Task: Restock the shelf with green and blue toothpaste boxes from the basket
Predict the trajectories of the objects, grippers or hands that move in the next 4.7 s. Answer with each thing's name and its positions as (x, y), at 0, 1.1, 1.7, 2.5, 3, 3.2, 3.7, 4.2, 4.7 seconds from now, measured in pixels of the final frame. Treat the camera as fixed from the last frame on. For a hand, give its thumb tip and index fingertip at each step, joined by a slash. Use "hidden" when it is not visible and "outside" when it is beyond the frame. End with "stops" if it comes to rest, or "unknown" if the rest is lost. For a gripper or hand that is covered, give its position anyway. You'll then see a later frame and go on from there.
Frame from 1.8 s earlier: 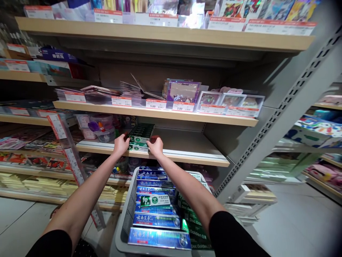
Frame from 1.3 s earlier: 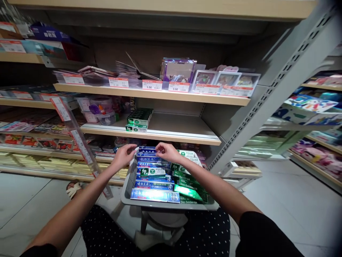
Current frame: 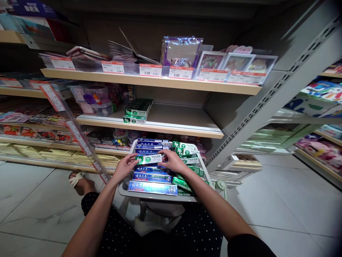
green and white toothpaste box: (149, 159) (140, 134) (134, 115) stops
left hand: (139, 161)/(138, 155) (131, 133)/(128, 130) (126, 114)/(124, 110) (127, 111)/(126, 108) (133, 126)/(132, 122) (151, 149)/(151, 144) (167, 177)/(169, 165) (168, 166)/(166, 162) (168, 161)/(164, 160)
right hand: (159, 164)/(158, 154) (150, 135)/(153, 131) (144, 116)/(147, 112) (145, 114)/(147, 110) (168, 126)/(171, 122) (186, 139)/(189, 135) (192, 172)/(189, 162) (189, 166)/(189, 163) (188, 165)/(189, 164)

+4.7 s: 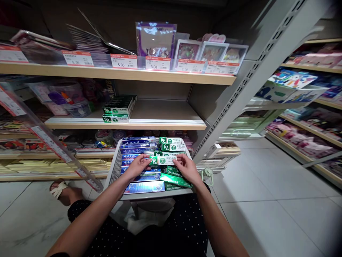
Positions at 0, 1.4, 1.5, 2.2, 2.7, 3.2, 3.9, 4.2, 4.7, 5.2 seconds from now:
green and white toothpaste box: (162, 161) (115, 114) (115, 113) stops
left hand: (153, 159)/(151, 158) (103, 113)/(102, 109) (103, 113)/(101, 108) (106, 109)/(105, 107) (105, 110)/(103, 106) (128, 121)/(125, 114) (162, 147)/(162, 143) (164, 151)/(165, 145) (163, 148)/(161, 143) (163, 147)/(160, 144)
right hand: (174, 160)/(175, 158) (124, 115)/(128, 111) (123, 114)/(127, 110) (126, 110)/(128, 109) (131, 111)/(135, 108) (172, 119)/(176, 117) (184, 148)/(186, 145) stops

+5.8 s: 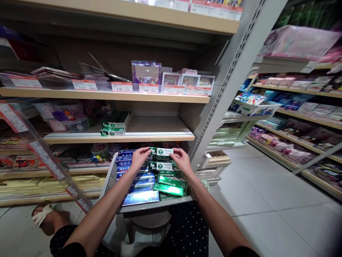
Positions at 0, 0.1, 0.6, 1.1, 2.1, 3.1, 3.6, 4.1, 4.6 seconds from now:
green and white toothpaste box: (162, 152) (158, 147) (124, 131) (111, 128) (113, 127) stops
left hand: (152, 150)/(150, 148) (149, 146)/(146, 143) (114, 130)/(110, 127) (102, 128)/(99, 126) (105, 125)/(102, 123) (122, 142)/(121, 138) (147, 164)/(147, 159) (151, 172)/(150, 162) (150, 167)/(147, 163)
right hand: (170, 154)/(172, 150) (166, 148)/(169, 145) (132, 131)/(136, 128) (121, 129)/(123, 127) (123, 125)/(125, 123) (154, 134)/(158, 132) (174, 157)/(175, 157) (171, 165)/(171, 162) (170, 166)/(171, 162)

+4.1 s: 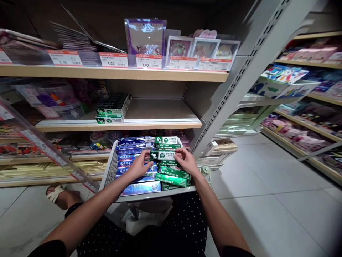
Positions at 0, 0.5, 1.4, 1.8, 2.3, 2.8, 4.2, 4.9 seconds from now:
green and white toothpaste box: (163, 156) (162, 154) (162, 154) (154, 145) (115, 121) (107, 114) (111, 112) (110, 111)
left hand: (153, 162)/(152, 152) (151, 157)/(149, 153) (153, 157)/(149, 153) (143, 149)/(140, 145) (103, 122)/(99, 117) (97, 115)/(93, 111) (98, 112)/(92, 105) (122, 132)/(120, 125)
right hand: (175, 156)/(175, 152) (174, 157)/(175, 152) (173, 157)/(175, 152) (164, 147)/(167, 142) (126, 122)/(129, 118) (118, 116)/(119, 112) (124, 112)/(125, 108) (158, 122)/(161, 119)

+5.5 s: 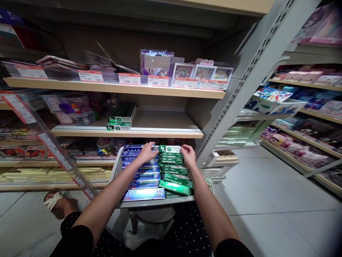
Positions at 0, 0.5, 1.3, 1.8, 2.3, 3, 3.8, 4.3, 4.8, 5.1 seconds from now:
green and white toothpaste box: (169, 149) (170, 149) (167, 146) (166, 147) (164, 145) (123, 121) (119, 121) (120, 119) stops
left hand: (158, 151)/(155, 143) (163, 155)/(160, 145) (157, 148)/(156, 143) (157, 147)/(155, 143) (155, 144)/(152, 141) (114, 121)/(111, 117) (111, 119)/(108, 117) (112, 118)/(109, 116) (111, 123)/(110, 119) (141, 157)/(142, 151)
right hand: (181, 147)/(183, 146) (176, 151)/(179, 146) (177, 151)/(177, 144) (177, 150)/(177, 144) (173, 146)/(176, 142) (130, 122)/(136, 120) (127, 120)/(130, 118) (127, 119)/(131, 117) (141, 124)/(148, 121) (168, 152)/(170, 145)

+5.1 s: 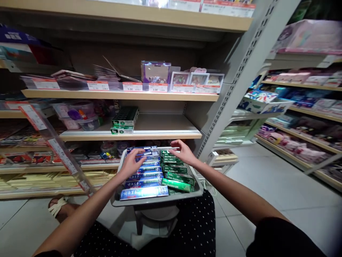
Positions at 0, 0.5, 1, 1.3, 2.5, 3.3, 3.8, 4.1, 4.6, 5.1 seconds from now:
green and white toothpaste box: (177, 185) (177, 182) (158, 161) (144, 159) (143, 159) (122, 125) stops
green Doc Golden toothpaste box: (179, 178) (176, 175) (154, 166) (145, 165) stops
left hand: (145, 157)/(146, 152) (174, 189)/(177, 171) (153, 162)/(150, 156) (138, 157)/(135, 158) (132, 159)/(131, 156) (112, 124)/(110, 122) (116, 123)/(113, 122) (115, 122)/(114, 121) (115, 123)/(113, 121) (113, 137)/(111, 135)
right hand: (170, 151)/(171, 145) (187, 190)/(181, 171) (166, 159)/(168, 158) (153, 155)/(154, 156) (150, 157)/(153, 152) (129, 125)/(133, 123) (132, 124)/(134, 122) (132, 123)/(134, 122) (131, 123)/(134, 122) (144, 129)/(149, 126)

